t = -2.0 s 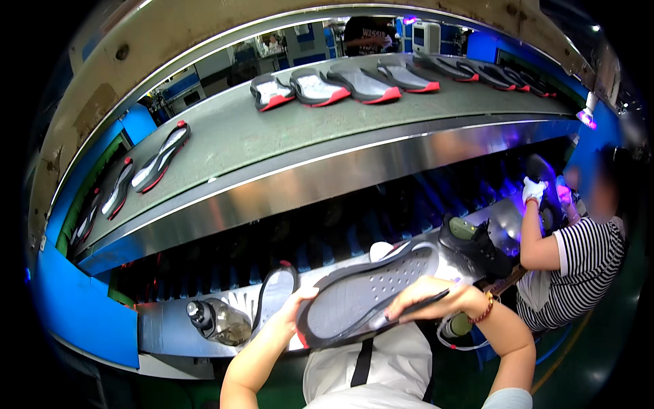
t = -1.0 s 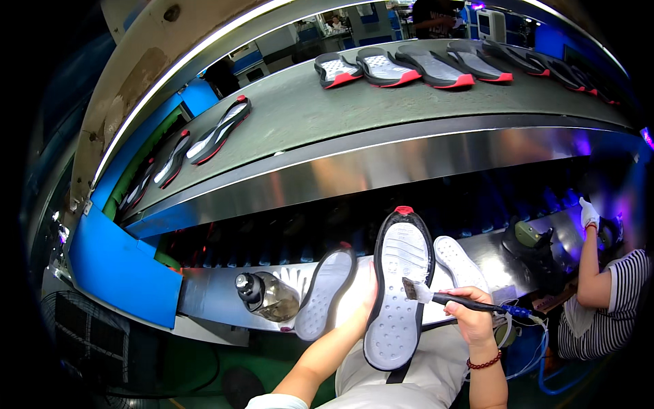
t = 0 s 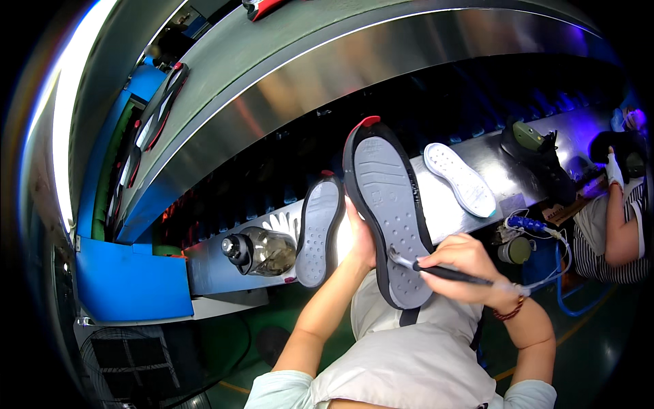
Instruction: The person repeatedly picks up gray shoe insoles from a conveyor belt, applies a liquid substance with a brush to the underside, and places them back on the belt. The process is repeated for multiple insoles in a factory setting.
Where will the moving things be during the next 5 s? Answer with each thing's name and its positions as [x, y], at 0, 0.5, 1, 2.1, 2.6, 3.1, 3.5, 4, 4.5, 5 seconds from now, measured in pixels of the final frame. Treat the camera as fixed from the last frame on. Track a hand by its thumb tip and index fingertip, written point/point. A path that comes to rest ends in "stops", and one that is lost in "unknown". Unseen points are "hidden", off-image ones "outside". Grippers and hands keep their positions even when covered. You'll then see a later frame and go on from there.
black-handled glue brush: [439, 271] [462, 196] [457, 192] [450, 233] [470, 240] [460, 231] [456, 254] [485, 266] [503, 249] [505, 240]
gray sole with black rim and red tip: [389, 215] [418, 221] [421, 220] [368, 185] [347, 177] [368, 137] [434, 168] [439, 223] [419, 230] [409, 228]
left hand: [340, 194]/[389, 185] [358, 204]/[423, 199] [366, 204]/[429, 198] [308, 184]/[385, 144] [277, 183]/[360, 123] [308, 211]/[372, 147] [360, 193]/[396, 186] [401, 211]/[419, 218] [368, 219]/[385, 224] [337, 228]/[354, 231]
right hand: [428, 276]/[422, 264] [463, 202]/[455, 190] [454, 198]/[451, 182] [444, 250]/[441, 235] [458, 259]/[458, 247] [464, 245]/[458, 230] [456, 271]/[449, 258] [474, 285]/[463, 280] [492, 264]/[483, 259] [501, 253]/[493, 246]

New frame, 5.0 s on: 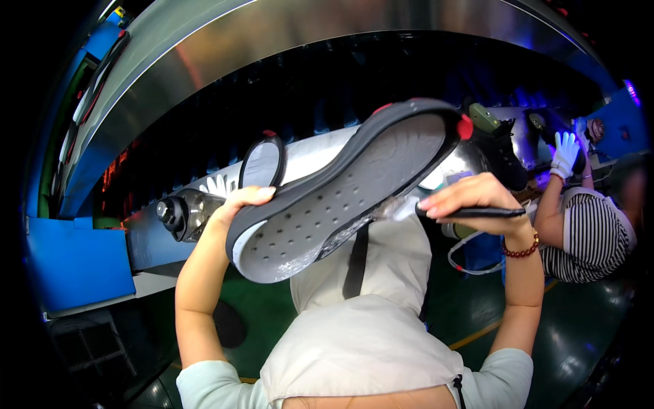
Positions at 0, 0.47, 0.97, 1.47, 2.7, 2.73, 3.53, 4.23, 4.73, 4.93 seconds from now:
black-handled glue brush: [450, 211] [460, 185] [436, 218] [414, 165] [436, 160] [439, 160] [466, 180] [465, 184] [467, 187] [468, 179]
gray sole with black rim and red tip: [347, 192] [345, 193] [348, 195] [355, 175] [136, 24] [137, 20] outside [166, 3] stops
left hand: [272, 188]/[290, 193] [265, 188]/[282, 191] [291, 179]/[309, 183] [305, 182]/[332, 181] [159, 22]/[113, 49] [160, 21]/[114, 46] outside outside outside outside
right hand: [445, 224]/[438, 215] [458, 207]/[450, 196] [421, 235]/[409, 225] [410, 166]/[401, 154] [439, 160]/[437, 150] [440, 161]/[439, 152] [465, 178]/[462, 169] [470, 186]/[466, 177] [474, 188]/[470, 180] [475, 179]/[471, 171]

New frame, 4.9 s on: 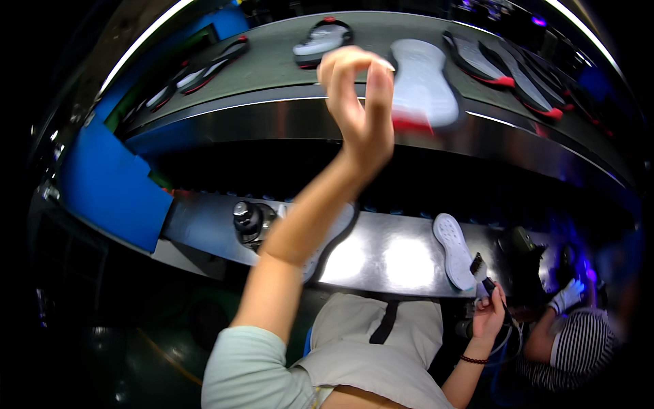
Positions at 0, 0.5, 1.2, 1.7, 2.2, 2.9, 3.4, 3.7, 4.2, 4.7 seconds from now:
black-handled glue brush: [492, 288] [500, 272] [448, 239] [425, 252] [455, 245] [446, 288] [454, 295] [453, 305] [455, 284] [441, 297]
gray sole with black rim and red tip: [424, 86] [419, 178] [397, 263] [409, 256] [415, 269] [385, 236] [375, 214] [372, 205] [428, 192] [427, 188]
left hand: [400, 72]/[380, 67] [369, 263]/[395, 231] [362, 225]/[408, 225] [376, 219]/[410, 222] [380, 217]/[431, 226] [351, 199]/[412, 195] [334, 183]/[406, 169] [332, 175]/[406, 162] [366, 225]/[429, 200] [371, 210]/[418, 200]
right hand: [497, 289]/[496, 282] [503, 276]/[504, 266] [444, 239]/[444, 228] [420, 254]/[425, 246] [447, 249]/[449, 238] [435, 290]/[437, 279] [443, 302]/[445, 295] [444, 311]/[446, 302] [459, 295]/[462, 283] [439, 299]/[443, 287]

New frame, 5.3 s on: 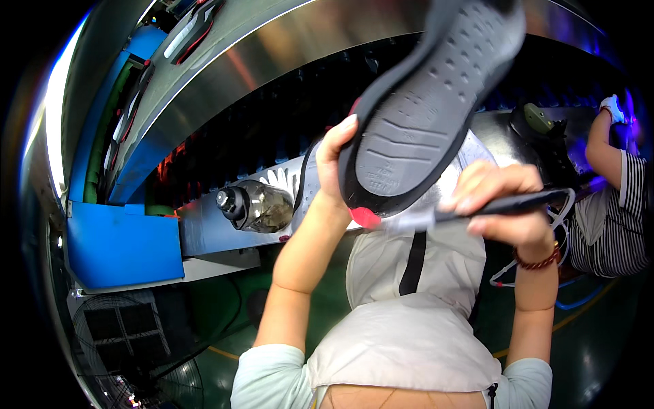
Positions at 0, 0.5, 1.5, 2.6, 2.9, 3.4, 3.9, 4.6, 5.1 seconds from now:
black-handled glue brush: [470, 211] [497, 217] [472, 159] [467, 169] [470, 185] [459, 247] [464, 240] [489, 175] [474, 174]
gray sole with black rim and red tip: [429, 107] [442, 188] [419, 179] [412, 175] [391, 153] [356, 146] [345, 137] [387, 69] [391, 64]
left hand: [342, 116]/[390, 105] [401, 161]/[423, 166] [371, 144]/[430, 150] [351, 150]/[413, 144] [322, 148]/[386, 115] [284, 152]/[364, 97] [265, 147]/[341, 89] [307, 109]/[384, 55] [333, 150]/[385, 98]
right hand: [456, 234]/[451, 217] [474, 232]/[467, 222] [463, 159]/[462, 149] [456, 180]/[452, 166] [462, 201]/[458, 187] [444, 253]/[442, 239] [459, 256]/[457, 243] [474, 181]/[468, 167] [466, 179]/[460, 161]

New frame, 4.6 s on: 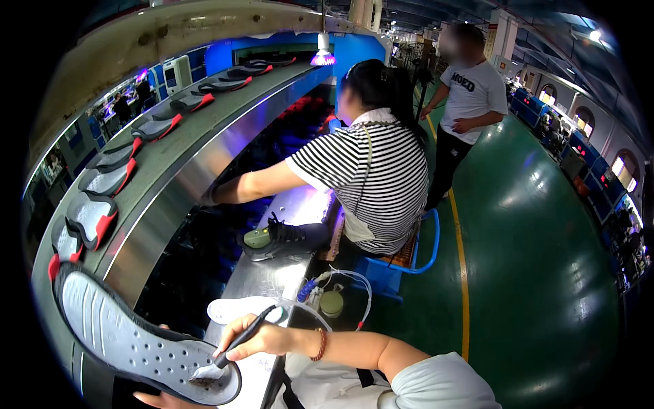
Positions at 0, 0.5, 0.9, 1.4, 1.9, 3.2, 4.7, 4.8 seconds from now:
black-handled glue brush: [235, 346] [224, 358] [251, 379] [268, 357] [287, 353] [286, 314] [262, 315] [263, 316]
gray sole with black rim and red tip: [141, 343] [144, 330] [160, 311] [227, 329] [239, 356] [236, 363] hidden hidden
left hand: [133, 393]/[134, 335] [166, 402]/[159, 352] [171, 396]/[173, 355] [192, 370]/[211, 346] [202, 377]/[223, 360] [193, 404]/[204, 387] unknown
right hand: [230, 359]/[222, 354] [222, 366]/[211, 360] [259, 387]/[242, 382] [277, 369]/[264, 369] [289, 365]/[280, 367] [291, 328]/[275, 326] [265, 307]/[258, 309] [265, 310]/[258, 310]

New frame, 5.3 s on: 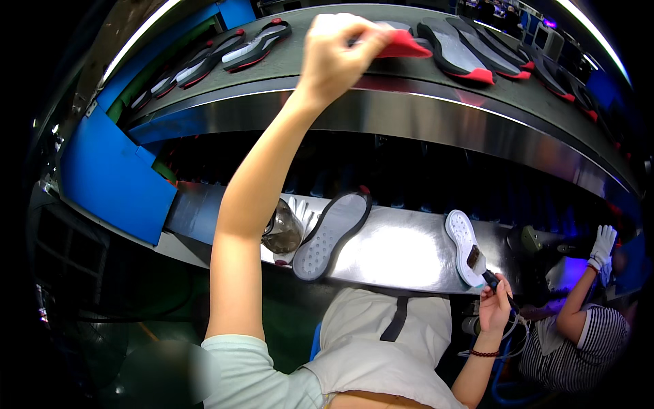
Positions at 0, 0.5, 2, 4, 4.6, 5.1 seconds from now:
black-handled glue brush: [493, 281] [483, 272] [470, 282] [456, 285] [458, 282] [460, 280]
gray sole with black rim and red tip: [392, 41] [343, 170] [395, 263] [416, 271] stops
left hand: [386, 43]/[372, 40] [377, 210]/[390, 191] [388, 232]/[396, 221] [406, 229]/[416, 220] [406, 231]/[417, 225] [402, 228]/[416, 226]
right hand: [501, 282]/[497, 272] [478, 273]/[482, 261] [470, 281]/[467, 272] [450, 286]/[448, 275] [452, 283]/[451, 271] [453, 282]/[453, 271]

